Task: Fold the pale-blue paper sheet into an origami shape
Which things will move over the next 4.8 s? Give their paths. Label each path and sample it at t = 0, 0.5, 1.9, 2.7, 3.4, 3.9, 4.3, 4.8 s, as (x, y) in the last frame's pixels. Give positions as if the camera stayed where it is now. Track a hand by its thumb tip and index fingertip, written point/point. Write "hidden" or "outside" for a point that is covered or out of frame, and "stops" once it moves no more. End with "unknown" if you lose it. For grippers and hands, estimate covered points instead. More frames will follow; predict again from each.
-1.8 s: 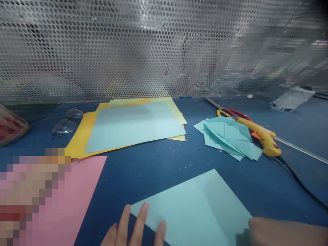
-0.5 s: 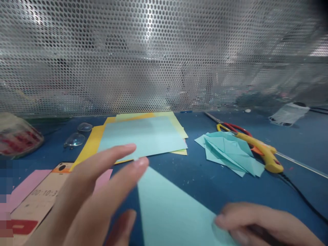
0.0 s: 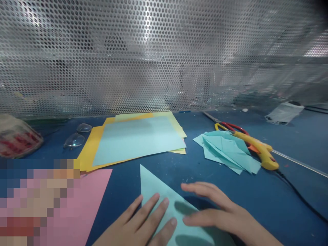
pale-blue paper sheet: (172, 215) (170, 213) (167, 227) (171, 214) (171, 211) (170, 208) stops
left hand: (144, 229)/(175, 222) (160, 245)/(168, 227) outside/(176, 220) (154, 213)/(161, 206) (146, 216)/(182, 224) (162, 242)/(180, 240) (158, 235)/(180, 241) (147, 235)/(180, 243)

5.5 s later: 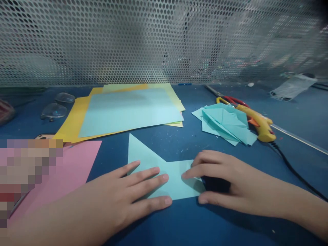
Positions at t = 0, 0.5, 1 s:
left hand: (127, 198)/(170, 203) (141, 215)/(142, 213) (130, 198)/(155, 204)

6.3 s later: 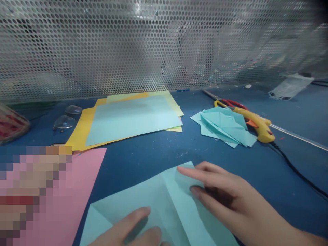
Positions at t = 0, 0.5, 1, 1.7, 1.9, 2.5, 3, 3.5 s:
right hand: (194, 186)/(171, 175) (196, 175)/(174, 171) (192, 179)/(173, 177) (196, 184)/(170, 178) (194, 185)/(170, 178) (193, 186)/(170, 181) (196, 186)/(171, 177) (198, 189)/(172, 176)

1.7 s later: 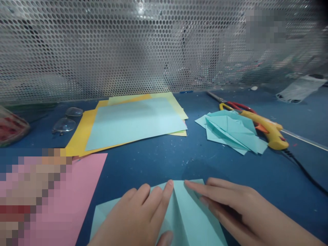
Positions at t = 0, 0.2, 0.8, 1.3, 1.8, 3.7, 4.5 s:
left hand: (165, 223)/(173, 186) (167, 222)/(173, 185) (164, 223)/(172, 187) (160, 217)/(170, 185) (160, 221)/(171, 186) unknown
right hand: (204, 197)/(176, 189) (203, 198)/(175, 189) (201, 199)/(175, 192) (205, 199)/(176, 188) (207, 203)/(177, 187) (205, 186)/(182, 180) (202, 195)/(178, 181)

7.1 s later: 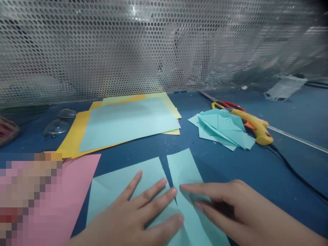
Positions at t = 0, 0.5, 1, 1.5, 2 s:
left hand: (154, 233)/(178, 217) (153, 224)/(176, 211) (157, 240)/(188, 231) (155, 238)/(195, 244) outside/(177, 205)
right hand: (198, 200)/(174, 196) (200, 207)/(178, 188) (200, 206)/(179, 186) (208, 220)/(180, 189) (212, 226)/(180, 187)

